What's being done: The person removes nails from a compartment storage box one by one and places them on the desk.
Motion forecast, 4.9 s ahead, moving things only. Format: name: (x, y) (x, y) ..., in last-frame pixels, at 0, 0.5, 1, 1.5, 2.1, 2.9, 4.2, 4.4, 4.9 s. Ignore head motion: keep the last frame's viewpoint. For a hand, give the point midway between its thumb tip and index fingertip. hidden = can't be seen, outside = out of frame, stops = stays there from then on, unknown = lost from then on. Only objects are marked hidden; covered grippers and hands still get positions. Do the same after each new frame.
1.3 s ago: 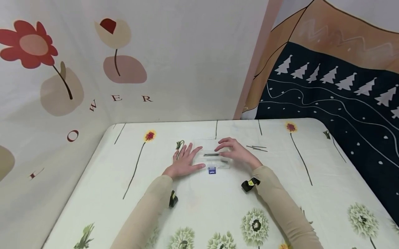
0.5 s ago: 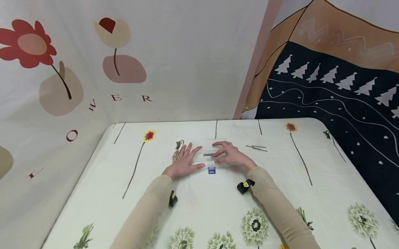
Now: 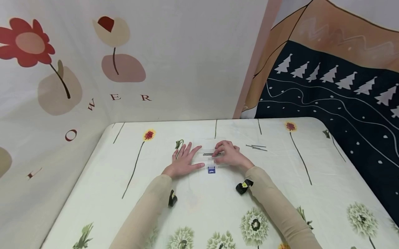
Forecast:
long gray metal nail: (210, 154) (211, 154) (213, 154) (225, 152) (236, 151) (252, 146) (257, 147) stops
right hand: (209, 160) (209, 158) (211, 155) (218, 153) (228, 152) (244, 146) (251, 147) stops

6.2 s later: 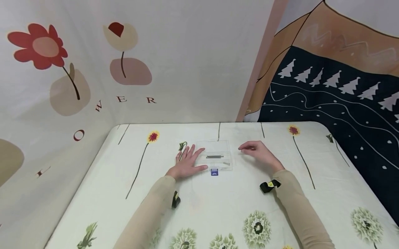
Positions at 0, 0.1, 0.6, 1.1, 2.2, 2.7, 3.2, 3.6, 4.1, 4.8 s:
right hand: (235, 149) (234, 149) (226, 152) (221, 155) (218, 159) (219, 159) (218, 162) (218, 163) (219, 162) (220, 160)

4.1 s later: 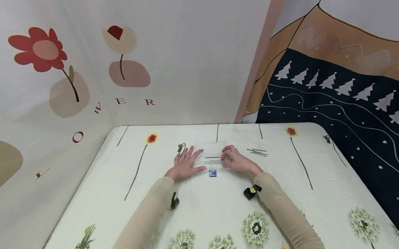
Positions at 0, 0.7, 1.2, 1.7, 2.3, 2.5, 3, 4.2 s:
long gray metal nail: (214, 160) (217, 161) (228, 156) (244, 153) (261, 151) (262, 152) (266, 154) (262, 153)
right hand: (217, 163) (218, 161) (226, 156) (244, 154) (260, 153) (263, 154) (268, 151) (256, 151)

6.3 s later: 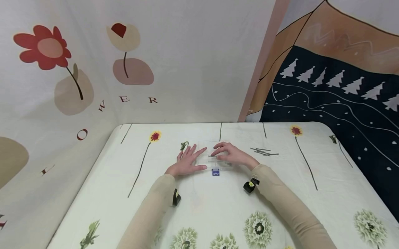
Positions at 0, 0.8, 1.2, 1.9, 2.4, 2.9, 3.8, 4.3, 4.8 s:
long gray metal nail: (214, 156) (216, 157) (215, 157) (221, 146) (227, 146) (236, 149) (254, 154) (258, 155) (259, 154)
right hand: (209, 157) (209, 161) (208, 159) (213, 147) (220, 147) (229, 150) (247, 155) (251, 157) (251, 153)

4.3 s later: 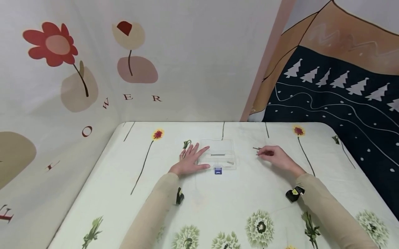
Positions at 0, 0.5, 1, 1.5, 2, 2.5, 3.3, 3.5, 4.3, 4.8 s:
right hand: (254, 156) (254, 152) (259, 149) (256, 148) (246, 149) (235, 147) (219, 151) (216, 152) (212, 158) (212, 158)

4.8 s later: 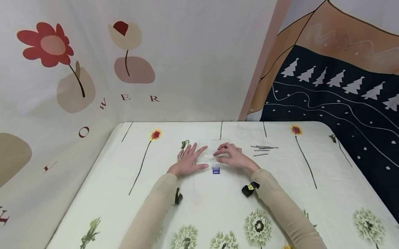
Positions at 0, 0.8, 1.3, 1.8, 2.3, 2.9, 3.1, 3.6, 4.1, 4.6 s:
long gray metal nail: (216, 156) (218, 157) (217, 157) (217, 158) (214, 157) (218, 152) (221, 151) (226, 152) (236, 153) (244, 153)
right hand: (210, 158) (210, 161) (209, 159) (208, 160) (207, 159) (210, 152) (212, 152) (219, 153) (228, 155) (237, 155)

